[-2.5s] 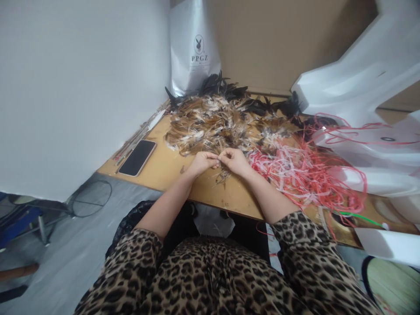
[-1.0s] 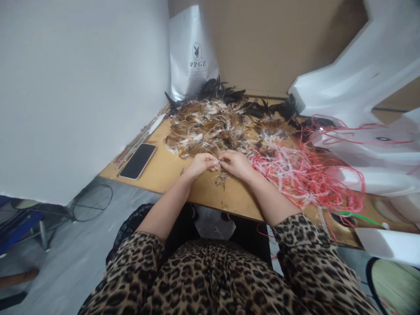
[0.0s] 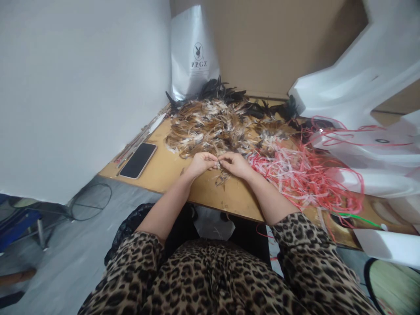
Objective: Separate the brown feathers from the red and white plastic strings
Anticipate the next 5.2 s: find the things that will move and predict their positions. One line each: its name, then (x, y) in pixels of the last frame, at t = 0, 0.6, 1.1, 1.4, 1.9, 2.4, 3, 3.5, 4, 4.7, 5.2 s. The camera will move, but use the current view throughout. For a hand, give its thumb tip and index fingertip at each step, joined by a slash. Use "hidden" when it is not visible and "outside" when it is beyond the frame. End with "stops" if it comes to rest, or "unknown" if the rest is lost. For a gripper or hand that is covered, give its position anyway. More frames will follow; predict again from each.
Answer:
bunch of brown feathers: (219, 162) (218, 163) (217, 161) (217, 162) (216, 162) (215, 162) (215, 160) (215, 160) (224, 151) (234, 144) (233, 145)
left hand: (218, 164)/(217, 161) (217, 166)/(219, 164) (214, 164)/(220, 163) (214, 163)/(218, 161) (213, 162)/(215, 163) (211, 163)/(212, 165) (210, 164)/(210, 164) (209, 164)/(209, 164) (220, 154)/(217, 152) (231, 152)/(229, 150) (232, 156)/(229, 157)
right hand: (222, 162)/(217, 161) (221, 164)/(218, 166) (218, 163)/(220, 166) (220, 163)/(218, 163) (219, 163)/(217, 163) (221, 164)/(218, 165) (223, 162)/(219, 162) (223, 161)/(219, 162) (230, 150)/(228, 146) (232, 148)/(234, 149) (232, 151)/(234, 151)

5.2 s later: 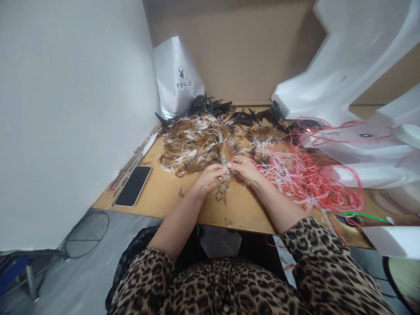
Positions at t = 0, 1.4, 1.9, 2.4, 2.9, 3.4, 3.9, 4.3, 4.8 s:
bunch of brown feathers: (227, 159) (226, 158) (224, 158) (223, 158) (225, 157) (285, 126) (278, 132) (273, 137) hidden
left hand: (227, 170)/(225, 171) (228, 167)/(224, 167) (226, 166)/(222, 166) (225, 165)/(221, 165) (226, 164)/(222, 163) (225, 164)/(223, 162) (223, 163)/(222, 163) (221, 162)/(220, 161) (211, 158)/(211, 158)
right hand: (226, 165)/(229, 165) (227, 164)/(228, 164) (226, 164)/(227, 164) (225, 163)/(227, 165) (227, 162)/(229, 163) (285, 129)/(285, 132) unknown

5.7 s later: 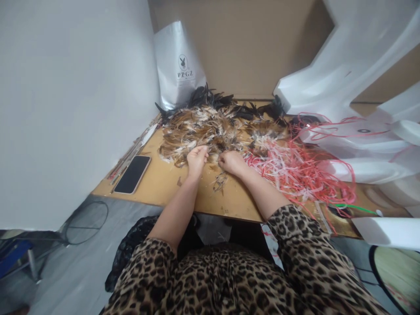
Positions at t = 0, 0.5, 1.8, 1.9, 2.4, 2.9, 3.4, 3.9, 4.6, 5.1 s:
bunch of light brown feathers: (219, 157) (221, 146) (222, 148) (223, 148) (228, 145) (219, 151) (217, 150) (215, 149) (214, 149) (206, 145)
left hand: (207, 147)/(207, 148) (215, 150)/(213, 152) (220, 155)/(219, 155) (222, 157)/(220, 156) (217, 155)/(214, 152) (219, 156)/(216, 153) (217, 154)/(214, 151) (214, 151)/(212, 149) (217, 153)/(215, 155) (210, 149)/(207, 150)
right hand: (221, 161)/(220, 163) (224, 150)/(225, 153) (222, 149)/(225, 151) (223, 149)/(225, 151) (229, 146)/(233, 148) (219, 152)/(221, 154) (218, 154)/(220, 156) (215, 156)/(216, 158) (217, 156)/(217, 158) (225, 158)/(223, 158)

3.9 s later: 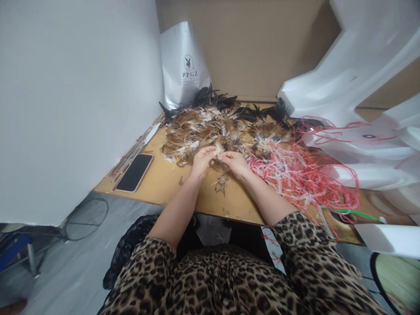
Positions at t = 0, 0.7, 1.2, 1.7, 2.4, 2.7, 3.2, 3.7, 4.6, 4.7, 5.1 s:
bunch of light brown feathers: (218, 150) (218, 150) (209, 145) (210, 145) (214, 147) (215, 147) (206, 142) (217, 148) (223, 149) stops
brown feather tuft: hidden hidden (223, 159) (223, 156) (228, 144) (227, 147) (229, 148) (228, 149) hidden hidden hidden
left hand: (217, 152)/(215, 149) (220, 154)/(218, 156) (213, 150)/(210, 151) (213, 149)/(210, 151) (217, 153)/(215, 153) (217, 153)/(216, 153) (211, 149)/(209, 150) (220, 154)/(218, 154) stops
right hand: (218, 157)/(218, 159) (220, 157)/(220, 159) (228, 159)/(226, 159) (227, 158)/(227, 159) (229, 154)/(231, 149) (226, 154)/(229, 153) (228, 152)/(230, 154) (227, 154)/(229, 155) (226, 154)/(228, 156) stops

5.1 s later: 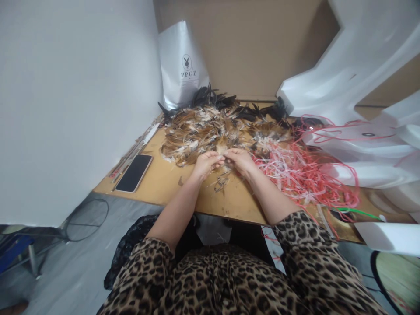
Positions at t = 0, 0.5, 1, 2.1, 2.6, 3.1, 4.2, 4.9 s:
bunch of light brown feathers: (222, 149) (220, 149) (218, 148) (223, 151) (223, 151) (218, 148) (209, 145) (221, 153)
left hand: (222, 157)/(220, 155) (221, 157)/(219, 155) (223, 157)/(220, 157) (223, 160)/(224, 158) (225, 160)/(224, 160) (220, 157)/(220, 155) (214, 153)/(213, 153) (222, 159)/(222, 159)
right hand: (223, 153)/(224, 156) (223, 151)/(223, 153) (220, 154)/(220, 155) (223, 154)/(223, 155) (223, 155)/(223, 156) (221, 160)/(220, 149) (228, 160)/(228, 161) (223, 157)/(226, 159)

